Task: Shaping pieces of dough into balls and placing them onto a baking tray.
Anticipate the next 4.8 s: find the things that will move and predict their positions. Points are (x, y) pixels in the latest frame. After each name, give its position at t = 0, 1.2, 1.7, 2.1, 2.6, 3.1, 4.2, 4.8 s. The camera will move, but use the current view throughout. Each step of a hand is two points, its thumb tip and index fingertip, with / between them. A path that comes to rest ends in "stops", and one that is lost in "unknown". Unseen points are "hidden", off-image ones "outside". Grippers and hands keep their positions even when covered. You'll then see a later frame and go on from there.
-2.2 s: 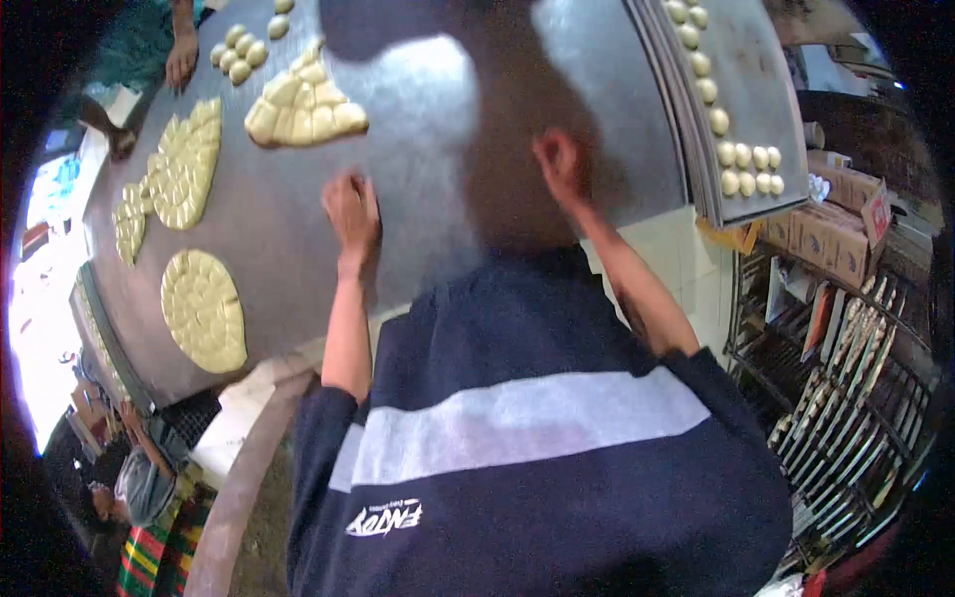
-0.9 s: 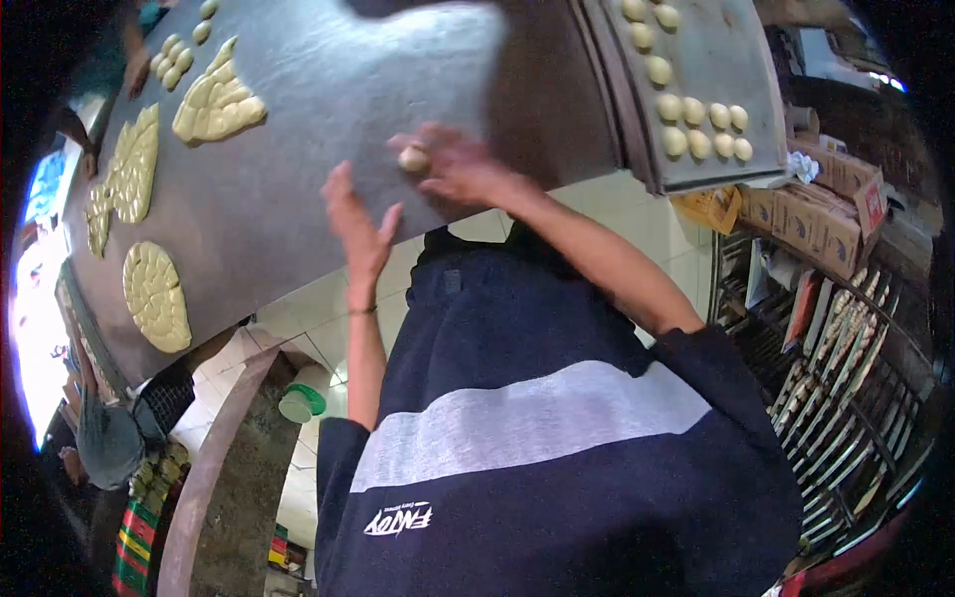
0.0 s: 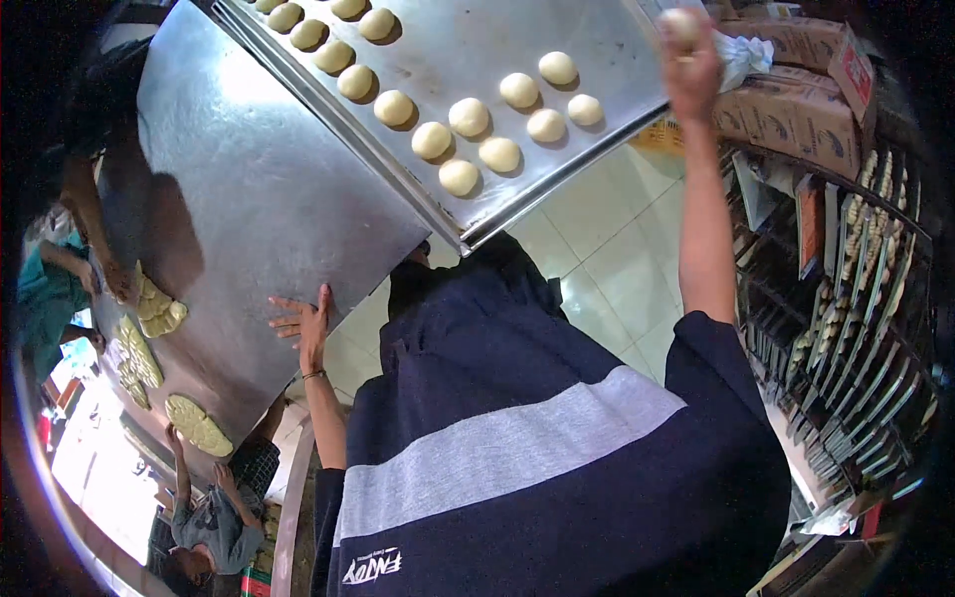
dough ball: (679, 27) hidden hidden (602, 52) stops
dough ball: hidden hidden hidden (274, 325) (287, 310) (317, 246) (309, 258) (298, 264)
left hand: (323, 287)/(278, 300) (249, 363)/(226, 355) (251, 362)/(226, 353) (245, 350)/(219, 344) (280, 308)/(271, 277) (209, 360)/(211, 353) (221, 329)/(214, 328) (214, 320)/(203, 320)
right hand: (656, 29)/(672, 7) (188, 317)/(176, 314) (201, 308)/(198, 306) (283, 328)/(274, 325) (292, 348)/(267, 302) (318, 255)/(293, 220) (287, 241)/(286, 226) (251, 256)/(250, 248)

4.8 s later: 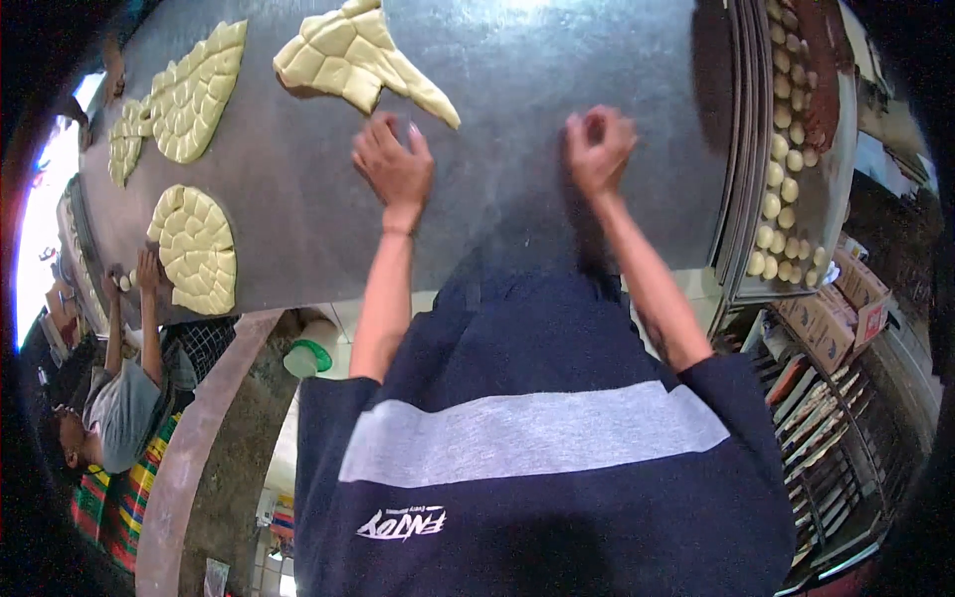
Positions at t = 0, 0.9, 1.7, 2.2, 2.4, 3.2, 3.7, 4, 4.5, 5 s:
dough ball: (406, 203) (412, 222) (592, 235) (850, 296) (829, 270) (822, 261) (819, 272) (817, 281) stops
dough ball: (623, 222) (612, 216) (794, 291) (844, 322) hidden hidden hidden (810, 299) stops
left hand: (414, 141)/(400, 128) (416, 208)/(409, 189) (540, 260)/(510, 209) (554, 248)/(511, 195) (547, 244)/(506, 193) (552, 244)/(503, 200) (559, 247)/(511, 203) (553, 264)/(521, 215) (387, 242)/(365, 212) (389, 239)/(367, 202)
right hand: (570, 141)/(582, 136) (604, 196)/(610, 175) (558, 232)/(553, 217) (843, 288)/(853, 284) (813, 262)/(834, 260) (818, 260)/(831, 254) (797, 265)/(803, 243) (763, 220)/(763, 198) (430, 78)/(409, 52) (459, 99)/(432, 76)

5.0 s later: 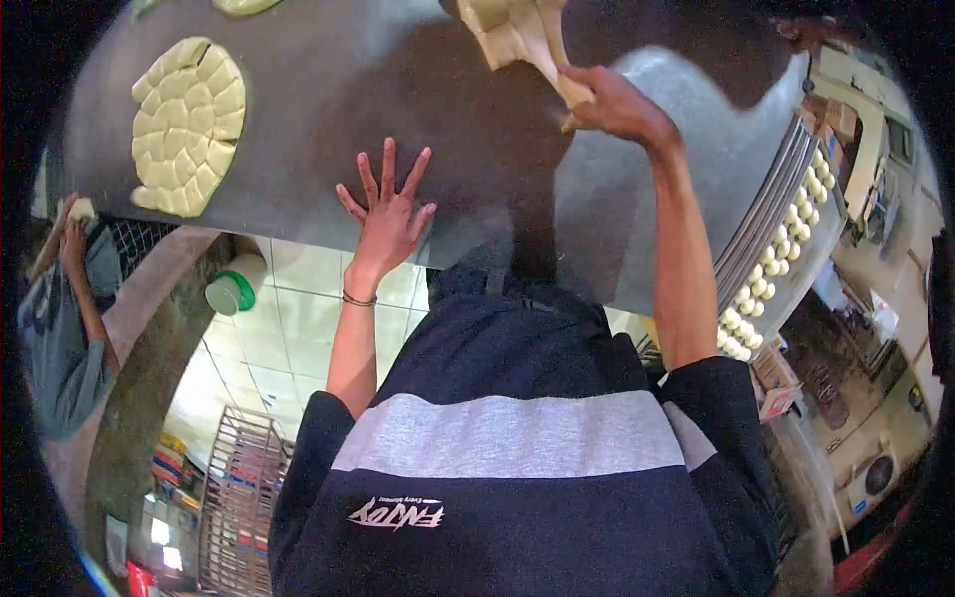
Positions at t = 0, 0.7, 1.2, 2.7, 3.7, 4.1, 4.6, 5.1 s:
scored dough slab: (519, 33) (526, 64) (529, 73) (523, 63) (553, 106) stops
dough ball: hidden hidden (649, 314) (574, 244) (693, 316) hidden hidden hidden
left hand: (428, 203)/(429, 155) (554, 179)/(570, 134) (552, 176)/(569, 132) (535, 124)/(533, 99) (555, 268)/(566, 254) (560, 219)/(557, 198) (480, 181)/(466, 171) (460, 148)/(445, 139)
right hand: (574, 108)/(554, 71) (579, 268)/(575, 238) (658, 331)/(658, 312) (560, 121)/(571, 98) (684, 296)/(684, 296) (646, 251)/(663, 245) (655, 217)/(664, 217) (661, 207)/(667, 211)

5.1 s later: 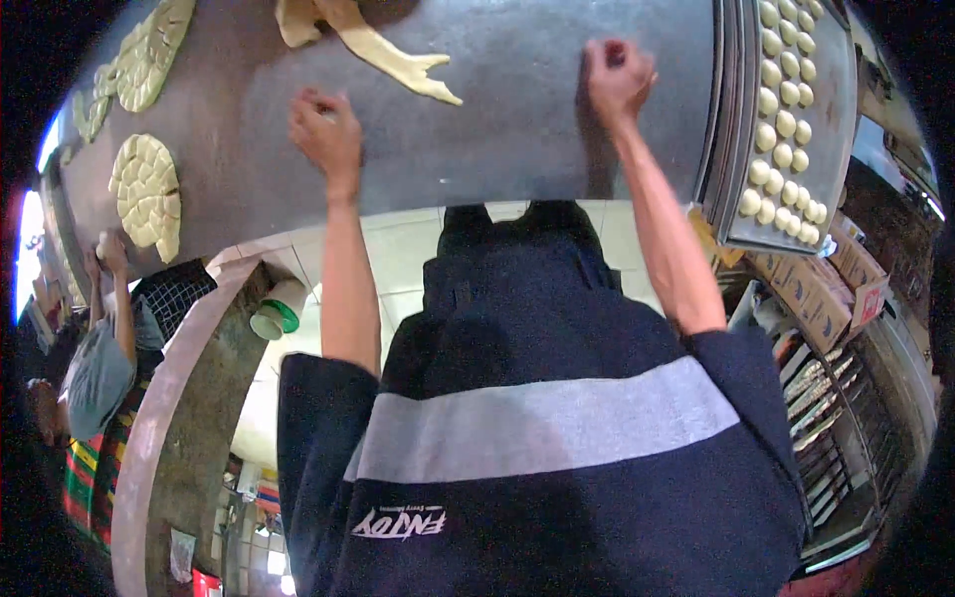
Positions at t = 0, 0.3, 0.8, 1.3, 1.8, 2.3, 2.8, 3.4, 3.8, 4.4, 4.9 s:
dough ball: hidden hidden (340, 165) (415, 168) (458, 129) (458, 128) (400, 148) (355, 141) hidden hidden hidden
dough ball: hidden hidden (597, 142) (451, 185) (518, 143) (475, 175) (464, 159) (449, 137) (552, 186) hidden hidden
left hand: (331, 104)/(314, 105) (289, 89)/(274, 88) (355, 169)/(336, 138) (405, 193)/(392, 129) (458, 153)/(454, 107) (488, 153)/(487, 147) (384, 120)/(385, 130) (371, 121)/(360, 119) (400, 189)/(394, 174) (358, 104)/(347, 87) (355, 85)/(346, 72)
right hand: (589, 57)/(603, 60) (641, 63)/(652, 62) (581, 139)/(597, 115) (464, 192)/(453, 144) (527, 149)/(532, 111) (486, 165)/(487, 157) (429, 147)/(424, 144) (444, 126)/(437, 113) (540, 177)/(547, 163) (565, 88)/(579, 84) (583, 74)/(588, 69)

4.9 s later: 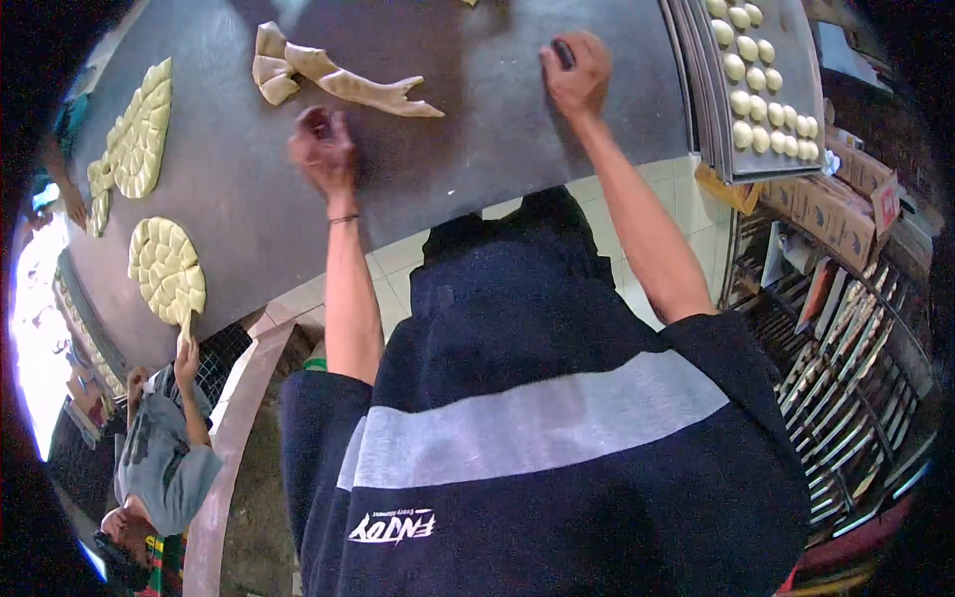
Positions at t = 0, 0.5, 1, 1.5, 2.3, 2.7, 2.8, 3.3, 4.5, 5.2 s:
scored dough slab: (318, 67) (318, 67) (318, 67) (318, 67) (318, 67) (318, 67) (318, 67) (318, 67) (276, 62) (274, 63)
dough ball: hidden (462, 186) (467, 174) (452, 154) (810, 66) (779, 59) (779, 59) (779, 59) hidden hidden
dough ball: hidden (569, 130) (502, 168) (659, 114) (812, 92) (779, 85) (779, 85) (789, 88) hidden hidden
dough ball: hidden hidden hidden hidden hidden hidden hidden hidden (433, 101) (523, 121)
left hand: (344, 128)/(332, 117) (464, 206)/(454, 162) (468, 196)/(471, 161) (402, 171)/(369, 135) (568, 125)/(516, 78) unknown
right hand: (549, 61)/(551, 55) (558, 142)/(570, 116) (516, 179)/(502, 137) (458, 181)/(446, 146) (800, 69)/(814, 65) (782, 91)/(787, 81) (787, 92)/(790, 82) (801, 98)/(800, 89) (452, 100)/(435, 86) (505, 108)/(511, 100)

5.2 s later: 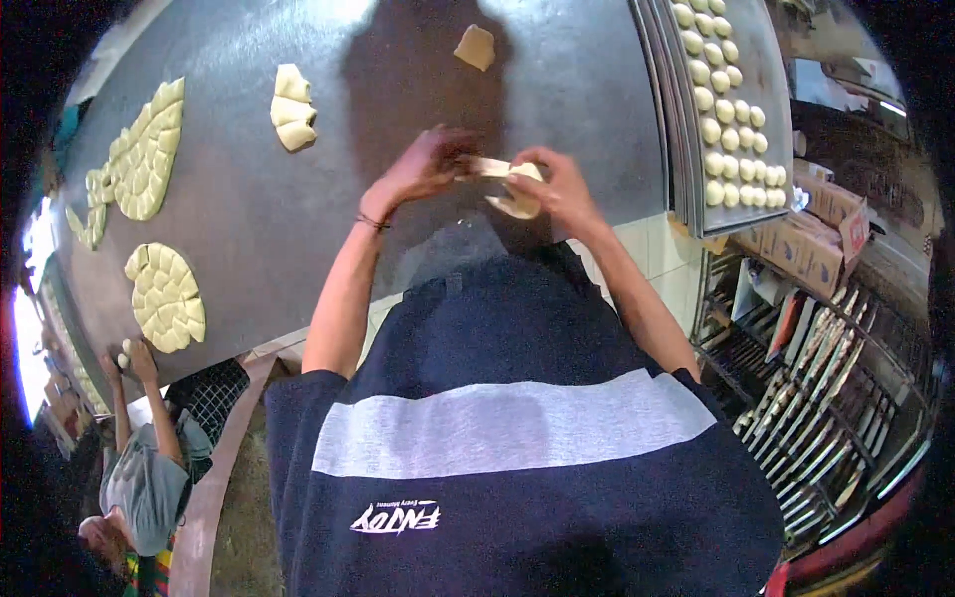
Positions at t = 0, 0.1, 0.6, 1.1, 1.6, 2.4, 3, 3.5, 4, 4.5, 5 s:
dough ball: (480, 166) (477, 181) (352, 168) (362, 216) hidden hidden hidden hidden (377, 173) (509, 183) (598, 155)
dough ball: (522, 190) (539, 192) (691, 168) (530, 193) hidden hidden hidden hidden (569, 175) (540, 198) (608, 198)
left hand: (471, 168)/(476, 148) (463, 174)/(454, 167) (343, 161)/(346, 156) (373, 205)/(357, 187) (382, 252)/(375, 240) (367, 185)/(357, 170) (362, 180)/(361, 165) (368, 123)/(366, 111) (390, 178)/(387, 157) (493, 209)/(487, 154) (483, 213)/(443, 174)
right hand: (507, 177)/(513, 168) (528, 193)/(526, 184) (685, 158)/(686, 152) (527, 200)/(530, 185) (449, 230)/(457, 224) (454, 176)/(465, 171) (534, 162)/(544, 160) (573, 122)/(581, 119) (557, 182)/(566, 159) (522, 209)/(537, 156) (594, 168)/(585, 147)

